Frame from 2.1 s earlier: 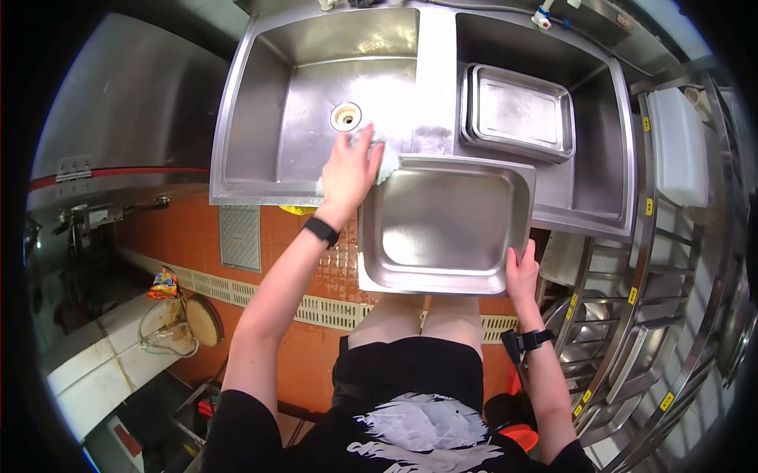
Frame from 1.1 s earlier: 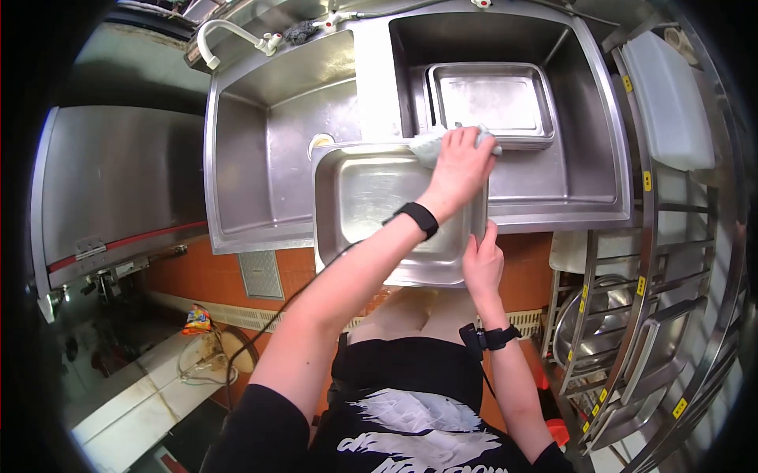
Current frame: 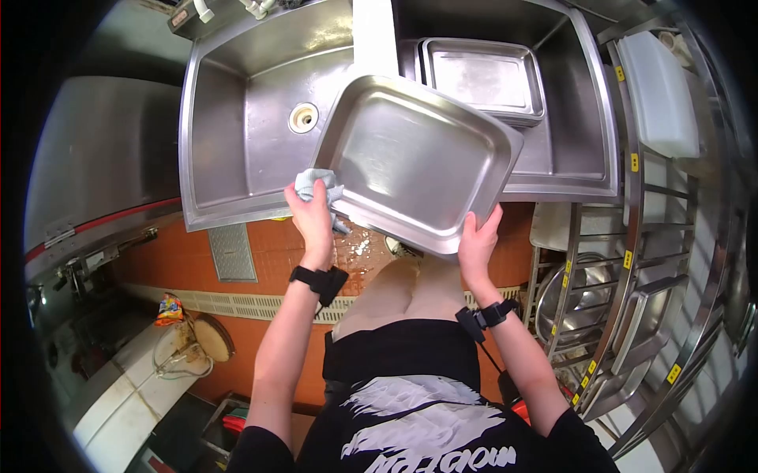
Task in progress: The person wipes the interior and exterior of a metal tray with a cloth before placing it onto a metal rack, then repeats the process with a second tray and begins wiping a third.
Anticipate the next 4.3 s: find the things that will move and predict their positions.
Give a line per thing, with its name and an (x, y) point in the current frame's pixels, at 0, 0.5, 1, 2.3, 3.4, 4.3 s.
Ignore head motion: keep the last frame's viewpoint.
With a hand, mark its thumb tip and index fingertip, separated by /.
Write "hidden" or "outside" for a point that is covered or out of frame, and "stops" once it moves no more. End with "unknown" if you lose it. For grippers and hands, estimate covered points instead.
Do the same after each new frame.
deep stainless steel tray: (415, 163) (421, 171) (418, 168) (401, 150) (393, 195) (379, 183)
light green cloth: (320, 189) (330, 131) (344, 179) (396, 239) (330, 201) (339, 209)
left hand: (314, 179)/(302, 180) (331, 127)/(317, 119) (349, 193)/(349, 154) (409, 262)/(427, 244) (327, 207)/(318, 202) (348, 240)/(350, 235)
right hand: (472, 212)/(494, 199) (499, 188)/(505, 174) (475, 212)/(483, 213) (448, 197)/(462, 198) (463, 185)/(473, 183) (457, 200)/(467, 201)

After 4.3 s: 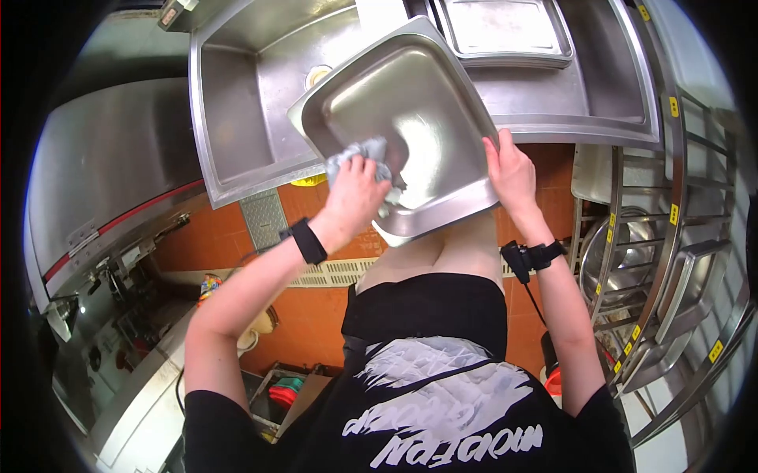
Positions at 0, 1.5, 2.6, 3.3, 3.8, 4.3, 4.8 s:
deep stainless steel tray: (400, 130) (386, 120) (385, 122) (390, 130) (384, 125) (389, 124) (398, 118)
light green cloth: (361, 163) (444, 48) (441, 152) (382, 99) (431, 172) (350, 97) (340, 78)
left hand: (373, 195)/(375, 189) (436, 34)/(418, 35) (447, 169)/(455, 150) (377, 117)/(393, 101) (423, 196)/(436, 169) (351, 117)/(348, 97) (331, 78)/(318, 86)
right hand: (487, 142)/(499, 143) (490, 139)/(486, 160) (474, 135)/(476, 153) (472, 141)/(474, 157) (474, 139)/(472, 155) (475, 135)/(473, 152) (473, 132)/(469, 151)

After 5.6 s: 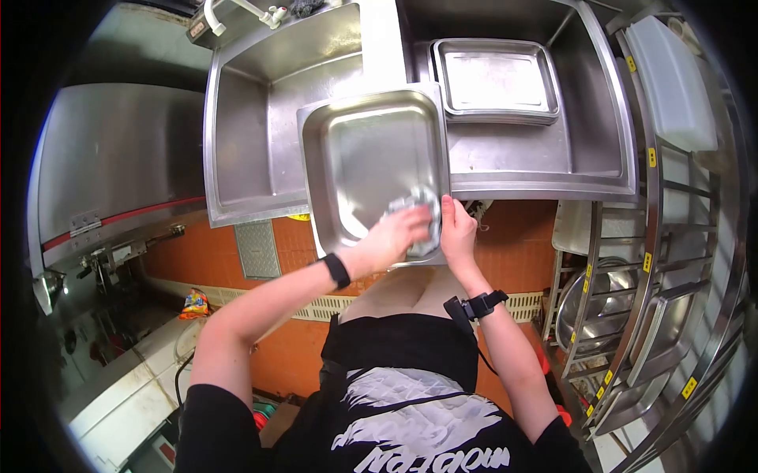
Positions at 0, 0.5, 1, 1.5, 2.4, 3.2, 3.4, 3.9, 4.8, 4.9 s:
deep stainless steel tray: (375, 174) (370, 183) (370, 181) (373, 176) (519, 125) (662, 159) (637, 122) (619, 183) (564, 259) (554, 270)
light green cloth: (417, 216) (332, 140) (409, 214) (398, 228) (466, 271) (366, 189) (326, 185) (372, 101) (467, 163) (398, 142)
left hand: (405, 242)/(427, 233) (332, 152)/(341, 138) (409, 239)/(427, 216) (382, 248)/(412, 232) (455, 290)/(480, 272) (421, 189)/(378, 129) (378, 274)/(289, 165) (250, 129)/(353, 18) (475, 191)/(464, 143) (397, 124)/(402, 115)
right hand: (446, 196)/(446, 214) (443, 200)/(447, 215) (444, 200)/(445, 214) (446, 195)/(446, 213) (617, 128)/(601, 152) (687, 224)/(675, 199) (702, 234)/(694, 206) (725, 286)/(702, 241) (639, 297)/(636, 298) (637, 332)/(635, 323)

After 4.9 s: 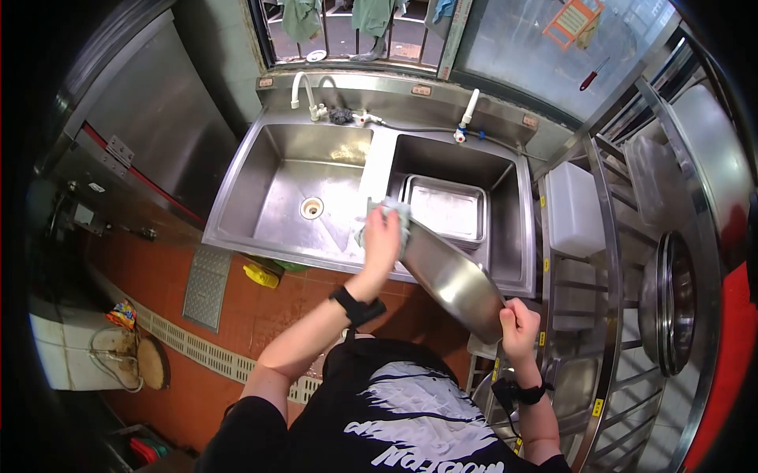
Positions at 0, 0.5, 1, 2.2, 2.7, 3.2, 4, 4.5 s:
deep stainless steel tray: (450, 278) (452, 259) (458, 254) (507, 167) (494, 146) (487, 192) (471, 206) (476, 248)
light green cloth: (386, 221) (411, 202) (424, 192) (376, 129) (482, 202) (414, 175) (488, 205) (468, 200)
left hand: (391, 211)/(391, 210) (421, 214)/(417, 210) (432, 194)/(424, 195) (370, 133)/(363, 123) (498, 253)/(505, 220) (429, 195)/(417, 164) (503, 253)/(492, 211) (482, 204)/(468, 186)
right hand: (499, 306)/(503, 313) (485, 288)/(490, 295) (490, 280)/(490, 285) (581, 237)/(557, 209) (570, 215)/(545, 192) (541, 255)/(523, 234) (518, 248)/(501, 244) (506, 266)/(501, 271)

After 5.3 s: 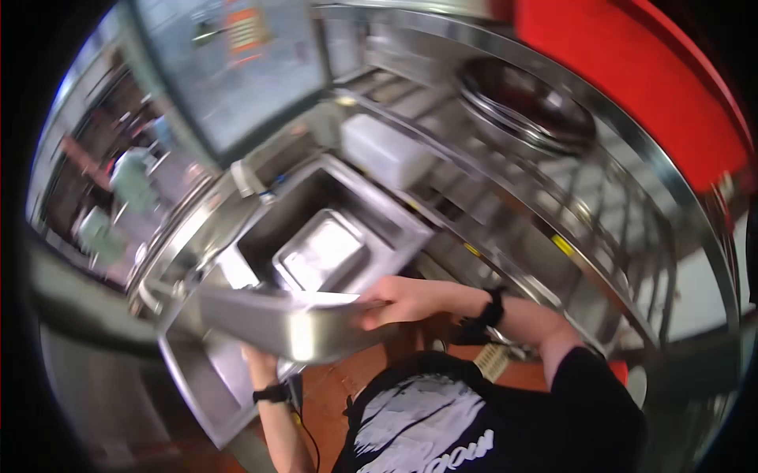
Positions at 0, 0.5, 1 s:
deep stainless steel tray: (296, 324) (441, 269) (534, 248)
light green cloth: (293, 304) (309, 319) (314, 324)
left hand: (255, 322)/(259, 312) (304, 289)/(310, 294) (305, 300)/(313, 303)
right hand: (365, 328)/(354, 322) (450, 325)/(453, 321) (517, 287)/(525, 287)

